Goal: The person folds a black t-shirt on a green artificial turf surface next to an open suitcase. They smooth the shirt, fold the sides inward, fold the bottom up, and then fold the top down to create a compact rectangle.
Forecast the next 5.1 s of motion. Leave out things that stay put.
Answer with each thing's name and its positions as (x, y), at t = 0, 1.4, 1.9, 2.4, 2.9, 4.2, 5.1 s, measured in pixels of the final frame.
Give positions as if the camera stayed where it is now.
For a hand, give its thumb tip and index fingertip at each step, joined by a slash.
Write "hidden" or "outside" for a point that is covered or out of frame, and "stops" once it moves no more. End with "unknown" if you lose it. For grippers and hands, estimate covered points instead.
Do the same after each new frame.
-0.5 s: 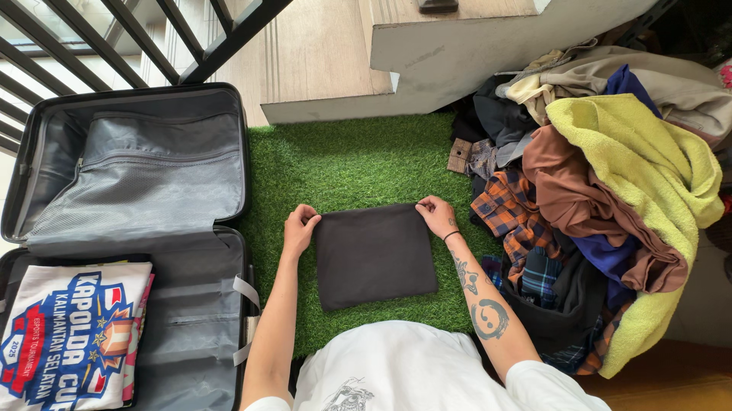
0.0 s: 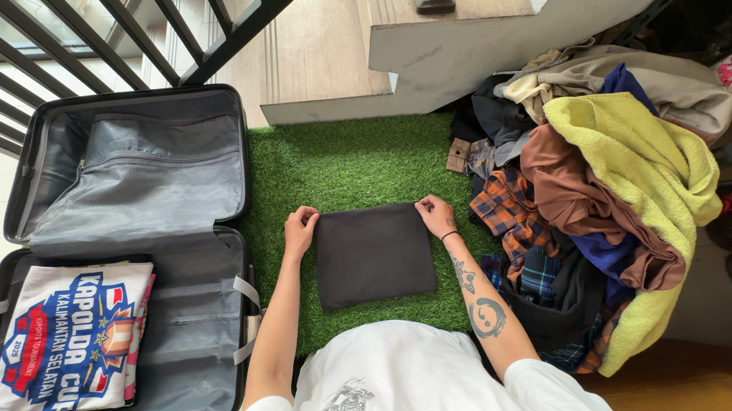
left hand: (316, 214)/(315, 212) (369, 241)/(361, 216) (358, 239)/(333, 213) (351, 252)/(329, 226) (349, 286)/(323, 262) (329, 274)/(315, 257) (320, 258)/(310, 259)
right hand: (417, 205)/(421, 206) (377, 240)/(380, 215) (387, 232)/(400, 204) (387, 242)/(407, 214) (392, 286)/(407, 253) (364, 288)/(363, 259) (409, 250)/(422, 244)

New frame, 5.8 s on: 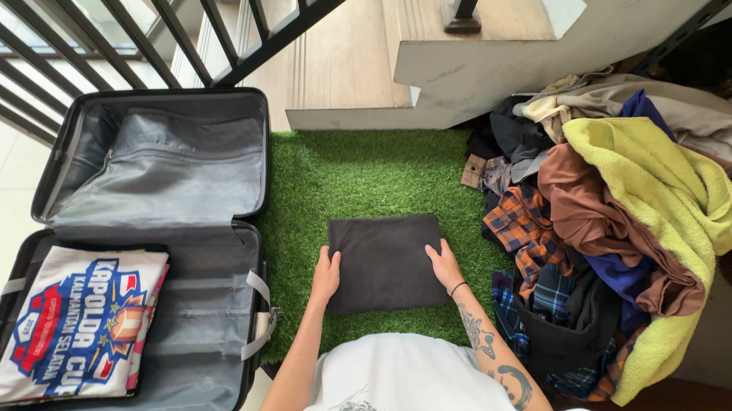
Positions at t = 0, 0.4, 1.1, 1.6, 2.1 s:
folded black t-shirt: (385, 263) (387, 261) (369, 263) (295, 283) (151, 344)
left hand: (337, 253)/(333, 249) (330, 248)/(333, 243) (301, 264)/(294, 241) (219, 324)/(203, 302) outside
right hand: (428, 246)/(434, 240) (435, 240)/(438, 230) (417, 225)/(412, 203) (334, 218)/(326, 197) (168, 261)/(150, 245)

